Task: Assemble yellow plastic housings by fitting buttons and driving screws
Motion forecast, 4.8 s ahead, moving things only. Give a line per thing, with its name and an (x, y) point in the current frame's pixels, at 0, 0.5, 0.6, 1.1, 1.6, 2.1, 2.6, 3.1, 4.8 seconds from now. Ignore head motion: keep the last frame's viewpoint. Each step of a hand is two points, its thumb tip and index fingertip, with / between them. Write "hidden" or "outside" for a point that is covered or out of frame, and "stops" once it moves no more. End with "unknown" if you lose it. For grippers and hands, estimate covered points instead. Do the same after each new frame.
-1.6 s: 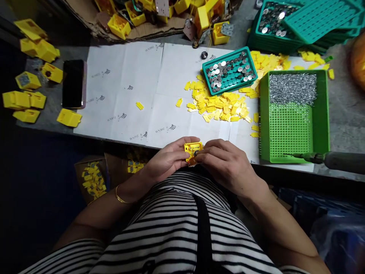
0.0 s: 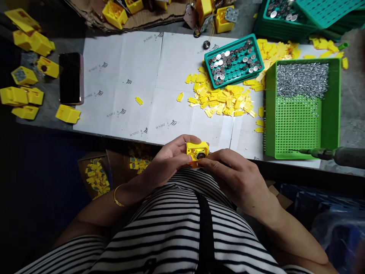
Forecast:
yellow plastic housing with circuit board: (197, 152) (197, 155) (197, 153) (195, 154) (195, 152) (195, 152) (195, 151) (195, 152) (227, 144)
grey electric screwdriver: (343, 156) (343, 156) (343, 156) (343, 156) (343, 156) (343, 156) (343, 156) (343, 156) outside
left hand: (194, 160)/(200, 142) (198, 165)/(203, 147) (198, 164)/(203, 147) (198, 163)/(202, 145) (195, 161)/(202, 142) (197, 161)/(201, 141) (200, 161)/(202, 140) (196, 163)/(201, 140) (230, 145)/(232, 135)
right hand: (210, 170)/(195, 162) (211, 170)/(194, 160) (211, 169)/(195, 157) (208, 163)/(201, 153) (206, 157)/(201, 148) (204, 154)/(200, 146) (203, 155)/(202, 146) (204, 156)/(199, 149) outside

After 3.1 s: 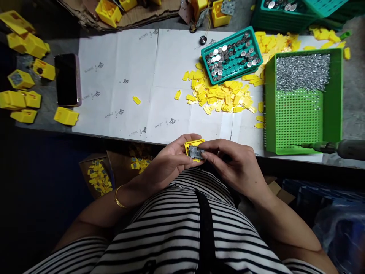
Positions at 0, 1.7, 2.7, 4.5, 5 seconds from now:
yellow plastic housing with circuit board: (195, 150) (228, 141) (248, 150) (254, 142) (251, 137)
grey electric screwdriver: (344, 149) outside outside hidden hidden
left hand: (196, 161)/(200, 137) (231, 141)/(232, 131) (254, 147)/(251, 140) (266, 144)/(262, 135) (255, 133)/(255, 126)
right hand: (204, 153)/(198, 146) outside outside unknown

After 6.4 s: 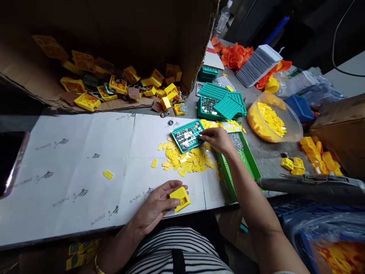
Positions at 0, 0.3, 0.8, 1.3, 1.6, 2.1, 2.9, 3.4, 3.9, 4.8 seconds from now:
yellow plastic housing with circuit board: (180, 199) (179, 198) (177, 195) (174, 187) (172, 179) (174, 177) (172, 178) (171, 175) (167, 175) (169, 177)
left hand: (182, 200)/(181, 184) (182, 199)/(181, 183) (180, 196)/(179, 179) (176, 187)/(175, 172) (172, 175)/(171, 167) (177, 175)/(173, 166) (171, 175)/(172, 166) (169, 173)/(171, 164) (168, 173)/(167, 164) (167, 175)/(169, 167)
right hand: (202, 136)/(199, 135) (201, 139)/(197, 138) (197, 139)/(194, 137) (198, 139)/(196, 138) (190, 152)/(188, 151) (182, 173)/(180, 175) (186, 147)/(186, 147) (181, 162)/(180, 162) (174, 173)/(175, 173) (177, 180)/(177, 169)

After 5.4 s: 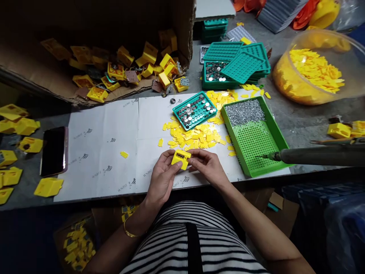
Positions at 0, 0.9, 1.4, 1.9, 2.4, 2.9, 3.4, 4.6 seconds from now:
yellow plastic housing with circuit board: (181, 159) (187, 174) (187, 171) (188, 165) (193, 163) (189, 162) (200, 169) (215, 171)
grey electric screwdriver: (322, 157) (322, 157) (322, 157) (322, 157) (322, 157) (322, 157) (322, 157) (341, 110)
small yellow battery cover: hidden hidden hidden (198, 164) (195, 157) (189, 158) hidden hidden
left hand: (182, 161)/(174, 152) (190, 176)/(186, 162) (190, 171)/(184, 160) (188, 162)/(186, 153) (186, 159)/(189, 154) (188, 159)/(188, 154) (200, 162)/(202, 160) (220, 166)/(218, 164)
right hand: (187, 159)/(186, 153) (194, 173)/(188, 168) (202, 140)/(203, 138) (200, 162)/(196, 159) (200, 159)/(199, 155) (191, 160)/(190, 159) (325, 172)/(328, 151) (290, 114)/(270, 113)

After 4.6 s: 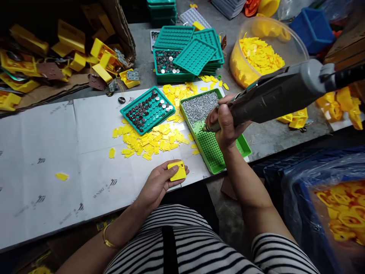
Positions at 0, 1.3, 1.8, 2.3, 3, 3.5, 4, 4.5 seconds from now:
yellow plastic housing with circuit board: (177, 170) (178, 169) (169, 178) (72, 237) hidden hidden hidden hidden
grey electric screwdriver: (271, 95) (240, 161) (275, 224) (313, 149) (348, 149) (336, 153) (297, 160) (232, 162)
yellow plastic housing with circuit board: (130, 78) (130, 78) (130, 78) (130, 78) (130, 78) (148, 76) (114, 165) (113, 175)
left hand: (180, 164)/(181, 162) (182, 161)/(183, 163) (177, 173)/(179, 170) (74, 239)/(80, 228) (142, 82)/(136, 73) (148, 78)/(146, 80) (110, 175)/(114, 173) (111, 186)/(106, 166)
right hand: (226, 104)/(217, 103) (190, 173)/(190, 165) outside/(186, 221) (273, 137)/(271, 126) (278, 142)/(275, 132) (265, 146)/(266, 131) (260, 149)/(284, 119) unknown

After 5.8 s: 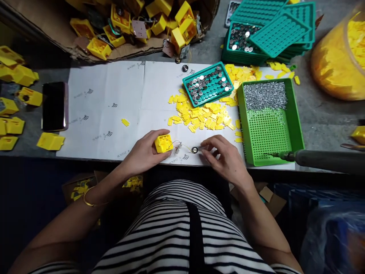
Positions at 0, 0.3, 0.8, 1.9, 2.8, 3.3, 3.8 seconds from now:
yellow plastic housing with circuit board: (164, 144) (166, 145) (174, 150) (187, 153) (185, 150) (187, 147) (189, 147)
small round black buzzer on wires: (194, 150) (195, 148) (198, 145) (189, 158) (190, 153) (191, 148) (202, 144)
left hand: (172, 151)/(169, 132) (173, 147)/(173, 135) (177, 157)/(180, 142) (190, 162)/(189, 145) (189, 158)/(186, 141) (191, 157)/(188, 138) (192, 154)/(188, 138)
right hand: (202, 152)/(199, 148) (196, 151)/(193, 148) (198, 148)/(198, 144) (193, 159)/(191, 160) (191, 158)/(189, 151) (191, 151)/(190, 146) (204, 145)/(203, 143)

